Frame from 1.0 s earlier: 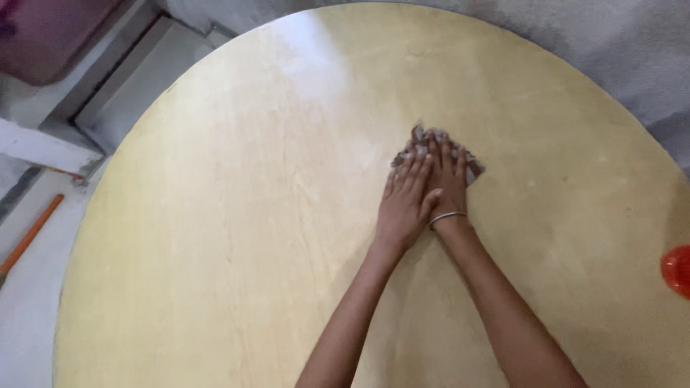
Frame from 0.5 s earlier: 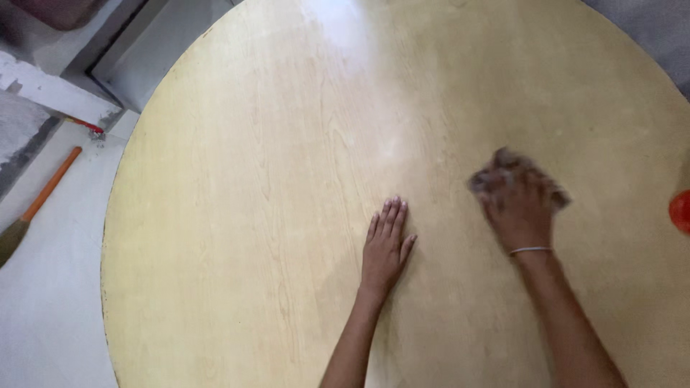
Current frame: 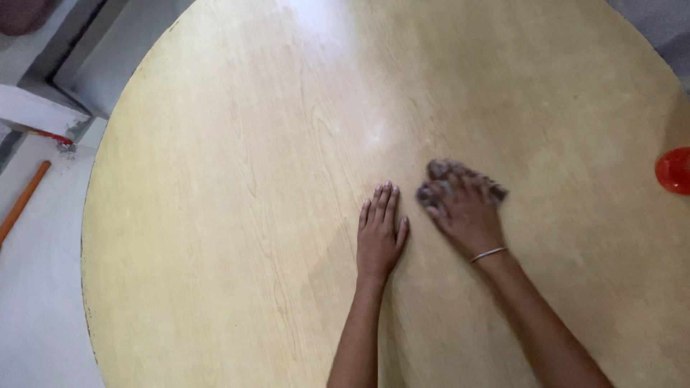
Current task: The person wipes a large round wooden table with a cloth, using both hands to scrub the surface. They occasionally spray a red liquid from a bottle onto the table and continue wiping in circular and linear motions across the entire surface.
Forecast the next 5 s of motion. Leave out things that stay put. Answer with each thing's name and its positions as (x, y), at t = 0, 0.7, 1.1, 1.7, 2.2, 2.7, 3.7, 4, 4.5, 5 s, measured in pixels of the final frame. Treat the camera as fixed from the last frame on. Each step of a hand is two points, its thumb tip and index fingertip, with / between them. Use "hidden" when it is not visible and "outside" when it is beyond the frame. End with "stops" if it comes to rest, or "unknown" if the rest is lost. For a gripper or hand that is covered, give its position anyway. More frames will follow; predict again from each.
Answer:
brown and grey patterned cloth: (458, 188) (516, 177) (437, 208) (371, 195) (393, 138) (371, 221) outside (683, 345) (660, 369) outside
left hand: (405, 216)/(393, 185) (405, 217)/(394, 187) (390, 216)/(378, 189) (338, 205)/(330, 179) (342, 206)/(331, 178) (359, 234)/(354, 200) (558, 384)/(573, 352) stops
right hand: (430, 205)/(436, 173) (481, 187)/(496, 159) (410, 224)/(415, 194) (347, 212)/(350, 183) (359, 149)/(371, 124) (351, 231)/(355, 201) outside/(592, 386) (631, 325)/(676, 308) (611, 351)/(651, 334) (577, 376)/(616, 359)

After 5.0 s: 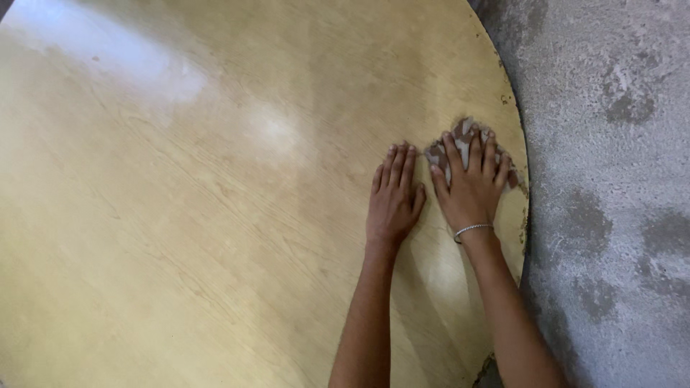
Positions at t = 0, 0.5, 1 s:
brown and grey patterned cloth: (469, 154) (450, 156) (414, 144)
left hand: (422, 185)/(411, 149) (414, 183)/(405, 144) (398, 181)/(384, 145)
right hand: (433, 169)/(447, 135) (415, 184)/(414, 150) (387, 166)/(387, 132)

